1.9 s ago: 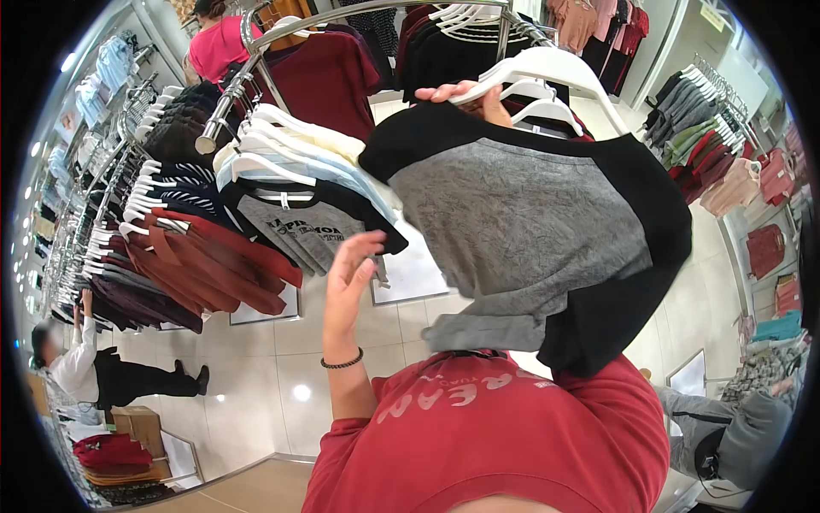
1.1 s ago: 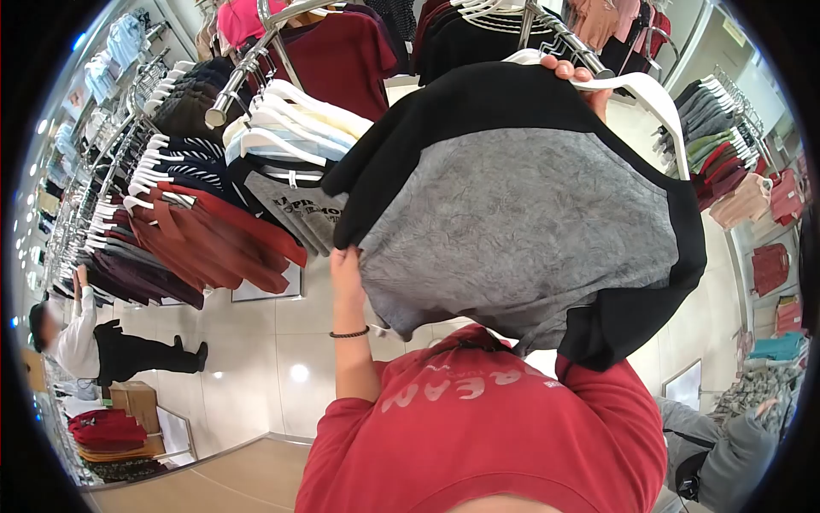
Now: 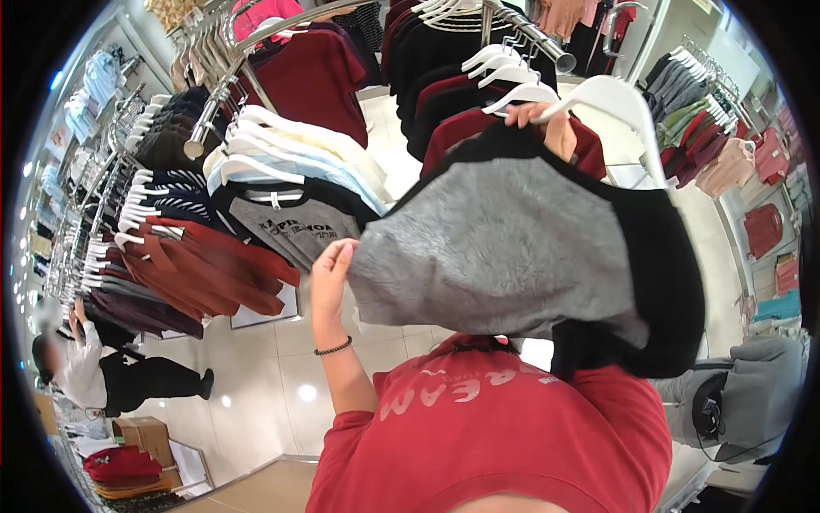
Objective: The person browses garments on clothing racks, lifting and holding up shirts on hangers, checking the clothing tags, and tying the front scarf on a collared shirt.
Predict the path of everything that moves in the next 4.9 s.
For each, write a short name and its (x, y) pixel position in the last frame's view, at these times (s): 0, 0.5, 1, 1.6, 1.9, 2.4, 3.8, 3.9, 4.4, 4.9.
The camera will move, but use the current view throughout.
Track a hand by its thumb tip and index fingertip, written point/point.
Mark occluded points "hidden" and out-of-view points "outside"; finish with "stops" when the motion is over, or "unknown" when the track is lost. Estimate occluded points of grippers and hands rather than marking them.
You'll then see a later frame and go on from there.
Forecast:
gray and black raglan T-shirt on white hanger: (519, 237) (501, 226) (513, 186) (486, 153) (472, 158) stops
cream buttoned blouse on white hanger: (327, 141) (327, 141) (327, 141) (327, 141) (327, 141) (327, 141) (327, 141) (318, 146) (323, 136) (377, 144)
left hand: (348, 245)/(357, 242) (355, 253)/(366, 254) (353, 250)/(364, 251) (382, 246)/(389, 248) (347, 266)/(355, 266) (227, 304)/(232, 301) (200, 157)/(200, 144) (183, 161)/(195, 140) (189, 151)/(204, 123) (199, 152)/(197, 131)
right hand: (569, 116)/(530, 115) (581, 143)/(584, 161) (568, 129)/(579, 141) (537, 101)/(549, 98) (493, 148)/(516, 136) (325, 193)/(325, 191) (289, 131)/(293, 124) (283, 134)/(289, 129) (297, 107)/(305, 107) (372, 96)/(387, 89)

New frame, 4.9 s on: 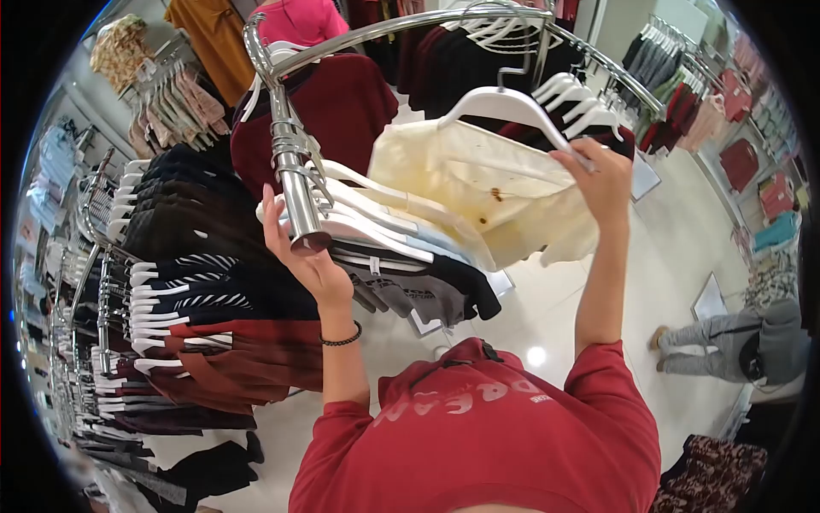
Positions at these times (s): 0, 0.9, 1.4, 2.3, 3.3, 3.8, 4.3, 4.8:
cream buttoned blouse on white hanger: (487, 190) (575, 407) (478, 385) (500, 305) (482, 244) (475, 268) (475, 267) (542, 285)
left hand: (306, 241)/(275, 201) (481, 422)/(475, 390) (290, 407)/(303, 404) (449, 328)/(417, 299) (419, 187)/(393, 195) (416, 215)/(391, 223) (431, 234)/(395, 230) (596, 492)/(635, 370)
right hand: (556, 154)/(573, 148) (732, 437)/(739, 433) (669, 353)/(682, 351) (596, 239)/(614, 235) (617, 209)/(612, 207) (605, 185)/(595, 179) (555, 191)/(563, 177) (625, 154)/(620, 146)

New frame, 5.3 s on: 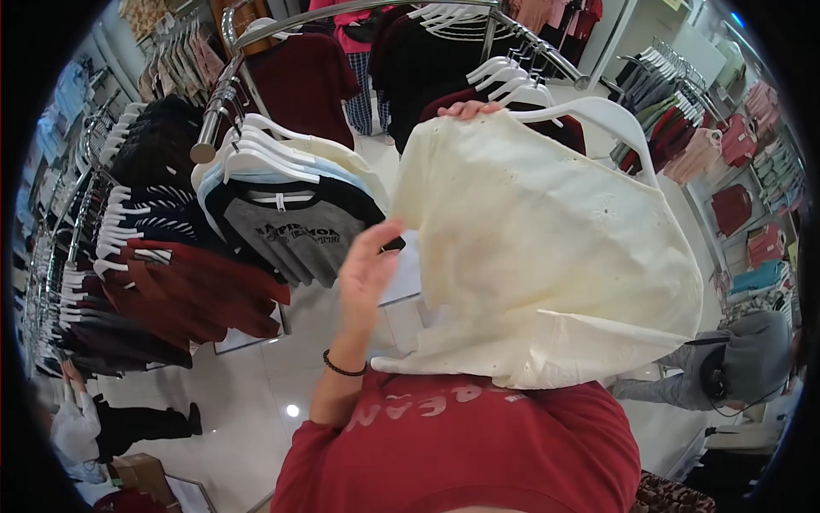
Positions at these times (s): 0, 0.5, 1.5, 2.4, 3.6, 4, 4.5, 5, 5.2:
cream buttoned blouse on white hanger: (545, 244) (560, 268) (381, 269) (298, 244) (299, 236) (295, 234) (301, 239) stops
left hand: (399, 261)/(389, 221) (465, 323)/(462, 298) (321, 269)/(326, 272) (201, 271)/(200, 258) (234, 204)/(213, 181) (242, 192)/(219, 169) (250, 200)/(217, 183) (410, 181)/(374, 152) (470, 183)/(445, 153)
right hand: (504, 136)/(487, 112) (544, 157)/(525, 129) (453, 155)/(465, 145) (312, 188)/(321, 176) (316, 185)/(318, 161) (320, 202)/(319, 175) (333, 220)/(338, 186) (512, 263)/(524, 245) (549, 293)/(555, 282)

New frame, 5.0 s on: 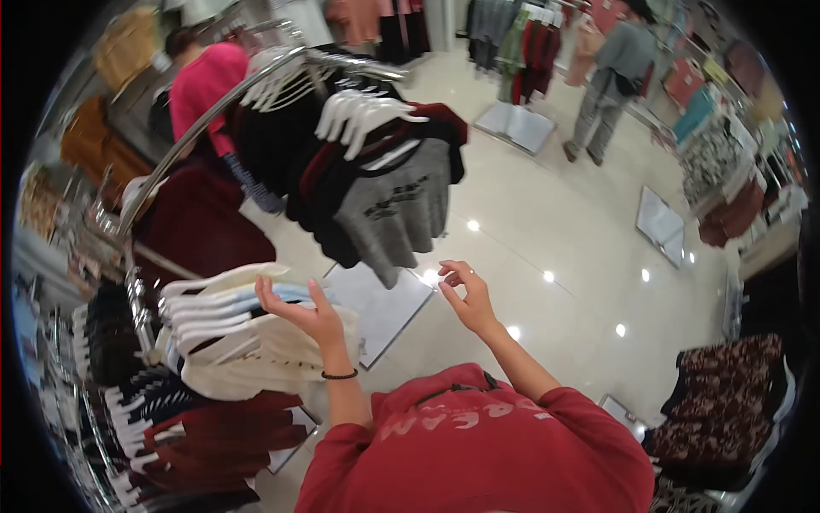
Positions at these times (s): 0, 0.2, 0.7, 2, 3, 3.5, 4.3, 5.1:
gray and black raglan T-shirt on white hanger: (395, 203) (395, 203) (395, 203) (440, 173) (529, 130) (515, 148) (539, 135) (448, 107)
left hand: (309, 281)/(266, 278) (360, 248)/(323, 238) (367, 217)/(342, 200) (389, 138)/(376, 131) (445, 125)/(409, 109) (377, 133)/(378, 131) (405, 133)/(399, 133) (443, 129)/(365, 101)
right hand: (442, 286)/(443, 264) (494, 287)/(495, 273) (481, 268)/(479, 264) (483, 80)/(489, 86) (527, 37)/(512, 39) (527, 37)/(511, 38) (531, 28)/(509, 36) outside/(513, 14)

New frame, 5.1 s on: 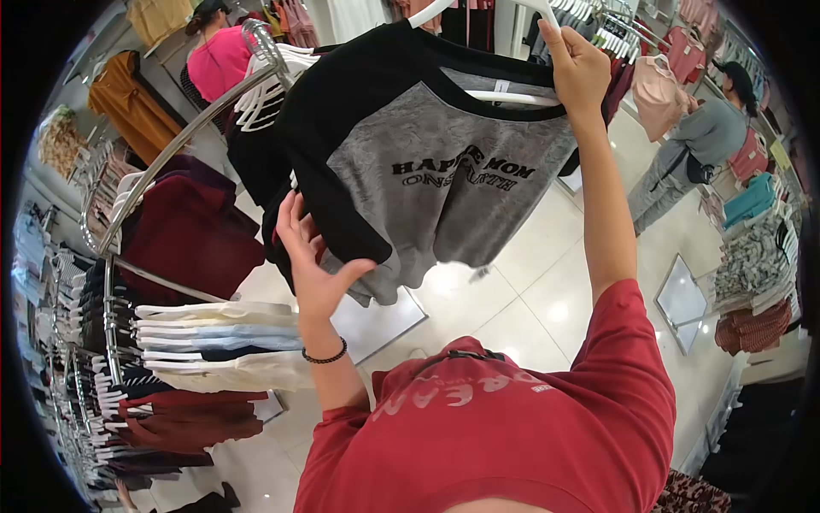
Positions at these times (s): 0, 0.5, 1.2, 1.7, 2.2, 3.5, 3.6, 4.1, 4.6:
gray and black raglan T-shirt on white hanger: (448, 167) (391, 180) (371, 225) (372, 258) (360, 261) (350, 247) (352, 249) (322, 240) (307, 217)
left hand: (378, 264)/(294, 192) (240, 249)/(249, 250) (192, 284)/(190, 282) (325, 197)/(349, 202) (339, 215)/(359, 220) (254, 174)/(235, 175) (248, 166)/(230, 172) (134, 152)/(125, 164) (59, 170)/(69, 178)
right hand: (542, 23)/(564, 54) outside/(505, 20) (406, 15)/(451, 45) (326, 124)/(379, 125) (337, 95)/(384, 99) (336, 90)/(380, 96) (338, 102)/(366, 85) (471, 172)/(462, 150) (427, 293)/(424, 285)

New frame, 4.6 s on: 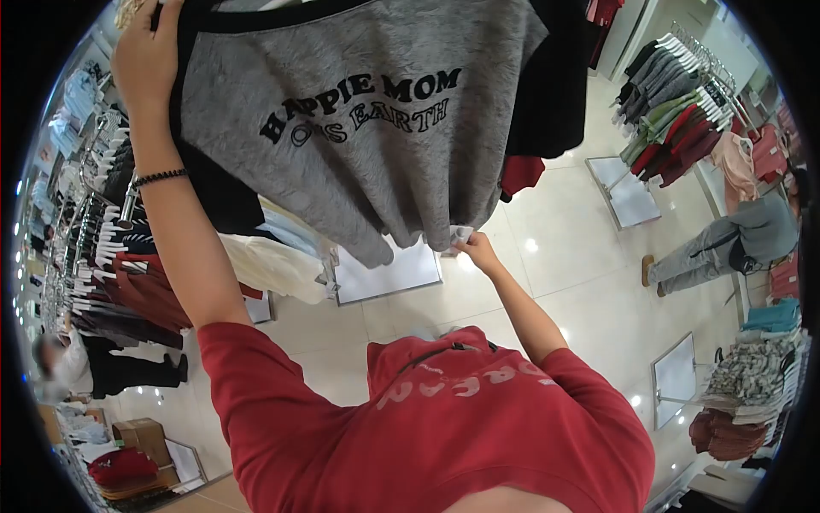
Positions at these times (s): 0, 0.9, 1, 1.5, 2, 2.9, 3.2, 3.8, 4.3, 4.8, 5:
gray and black raglan T-shirt on white hanger: (372, 115) (301, 207) (302, 218) (319, 234) (324, 245) (342, 258) (340, 261) (348, 263) (351, 258) (339, 260) (337, 251)
left hand: outside (235, 92)/(228, 86) (244, 102)/(234, 96) (262, 179)/(255, 179) (287, 192)/(277, 192) (312, 197)/(297, 196) (317, 198)/(302, 197) (315, 200)/(299, 197) (320, 197)/(303, 192) (310, 198)/(291, 194) (291, 193)/(274, 191)
right hand: (452, 245)/(452, 238) (396, 208)/(351, 196) (424, 195)/(353, 187) (377, 228)/(351, 208) (392, 239)/(381, 229) (418, 256)/(407, 237) (419, 256)/(407, 238) (413, 265)/(404, 246) (398, 277)/(403, 217) (424, 241)/(393, 220) (444, 260)/(381, 213)

